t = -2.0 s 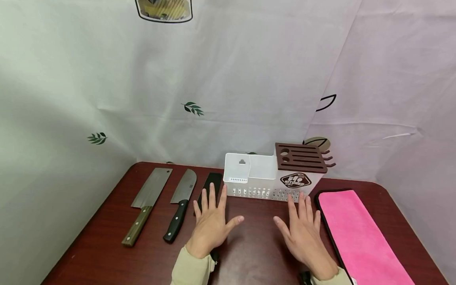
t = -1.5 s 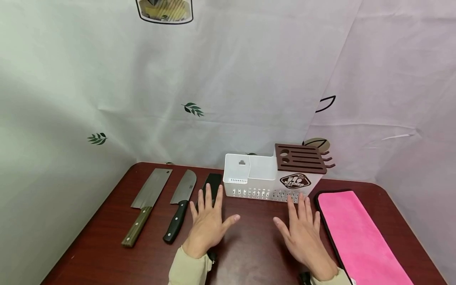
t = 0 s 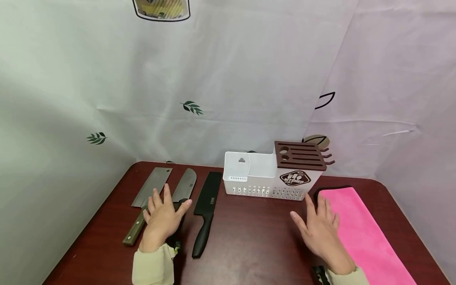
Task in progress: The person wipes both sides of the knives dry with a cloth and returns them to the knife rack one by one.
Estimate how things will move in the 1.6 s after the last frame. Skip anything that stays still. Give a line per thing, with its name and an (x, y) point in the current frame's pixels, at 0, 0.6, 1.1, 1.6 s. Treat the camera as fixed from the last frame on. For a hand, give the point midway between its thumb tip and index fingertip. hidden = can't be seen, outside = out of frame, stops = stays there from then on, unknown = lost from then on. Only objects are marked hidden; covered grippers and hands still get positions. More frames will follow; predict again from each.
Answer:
left hand: (173, 194) (163, 198) (145, 204) (133, 214)
right hand: (298, 204) (318, 209) (337, 212) (365, 215)

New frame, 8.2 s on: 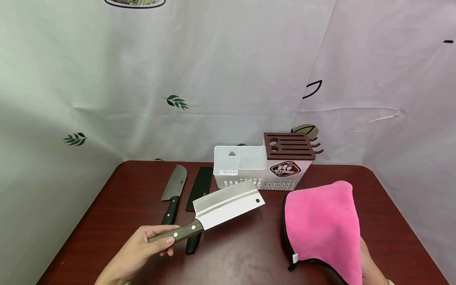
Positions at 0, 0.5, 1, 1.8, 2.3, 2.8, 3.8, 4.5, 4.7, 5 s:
steel cleaver with wooden handle: (213, 213) (226, 213) (235, 215) (245, 222) (249, 223) (248, 224) (245, 222) (243, 224) stops
pink cloth with black trim: hidden hidden (316, 223) (301, 223) (283, 220) (268, 226) (264, 227) (269, 236) (267, 238) (265, 243)
left hand: (172, 237) (187, 232) (196, 233) (206, 236) (212, 236) stops

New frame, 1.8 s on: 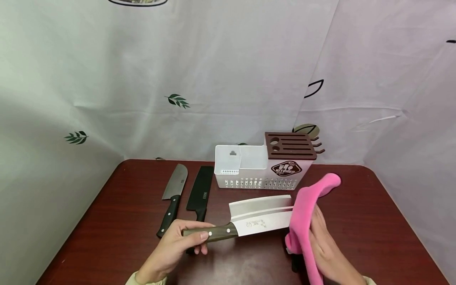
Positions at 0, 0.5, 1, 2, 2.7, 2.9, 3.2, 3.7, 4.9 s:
steel cleaver with wooden handle: (246, 221) (250, 223) (249, 223) (245, 222) (244, 223) (242, 223) (241, 224) (236, 226) (247, 220)
pink cloth with black trim: (302, 222) (284, 220) (269, 226) (265, 227) (270, 236) (268, 238) (266, 243) (261, 243) (277, 233)
right hand: (304, 215) (281, 220) (267, 226) (259, 221) (258, 224) (255, 224) (247, 225) (237, 226) (266, 215)

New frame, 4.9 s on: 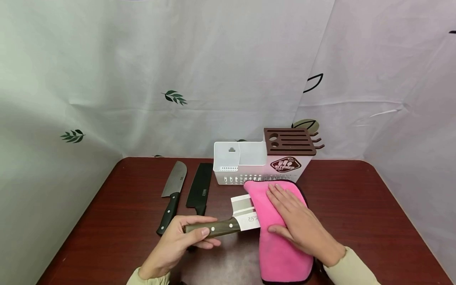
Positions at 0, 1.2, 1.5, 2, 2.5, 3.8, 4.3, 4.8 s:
steel cleaver with wooden handle: (247, 218) (246, 220) (244, 219) (246, 219) (239, 224) (241, 209) (240, 205) (249, 207)
pink cloth with black trim: (276, 230) (275, 236) (273, 233) (272, 230) (267, 233) (285, 227) (285, 223) (285, 218)
left hand: (210, 230) (211, 230) (211, 230) (211, 230) (214, 231) (201, 225) (200, 222) (208, 224)
right hand: (265, 212) (255, 214) (254, 209) (256, 206) (239, 218) (281, 199) unknown

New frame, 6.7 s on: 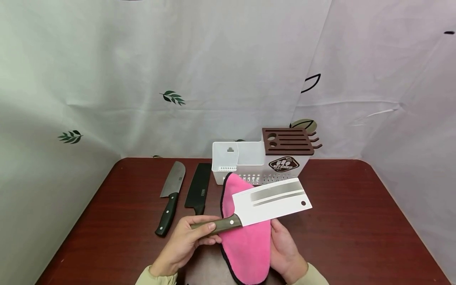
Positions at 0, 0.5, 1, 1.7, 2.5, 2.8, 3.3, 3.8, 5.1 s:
steel cleaver with wooden handle: (251, 208) (247, 206) (243, 205) (238, 203) (239, 203) (241, 203) (244, 204) (247, 206) (252, 207)
pink cloth with black trim: hidden hidden hidden (286, 216) (283, 216) (280, 218) (270, 223) (263, 229) (255, 235)
left hand: (214, 225) (211, 222) (207, 221) (201, 219) (203, 220) (205, 220) (208, 221) (210, 222) (216, 230)

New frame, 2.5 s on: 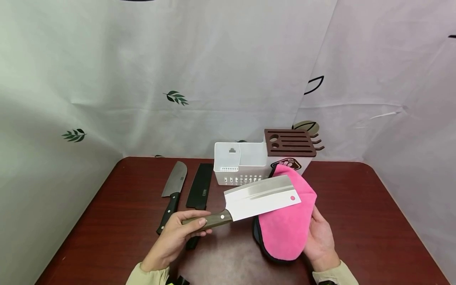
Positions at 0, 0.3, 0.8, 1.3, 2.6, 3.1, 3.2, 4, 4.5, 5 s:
steel cleaver with wooden handle: (241, 203) (242, 204) (246, 204) (248, 206) (253, 208) (248, 206) (246, 205) (243, 203) (252, 200) (251, 193)
pink cloth with black trim: (285, 217) (281, 219) (272, 224) (264, 230) (257, 236) (267, 229) (271, 226) (284, 219) (290, 219) (292, 217)
left hand: (204, 220) (206, 220) (209, 221) (212, 222) (217, 230) (212, 230) (210, 229) (204, 224) (205, 218) (201, 204)
right hand: (303, 198) (298, 199) (289, 204) (279, 208) (271, 211) (283, 203) (287, 201) (303, 194) (307, 192) (311, 193)

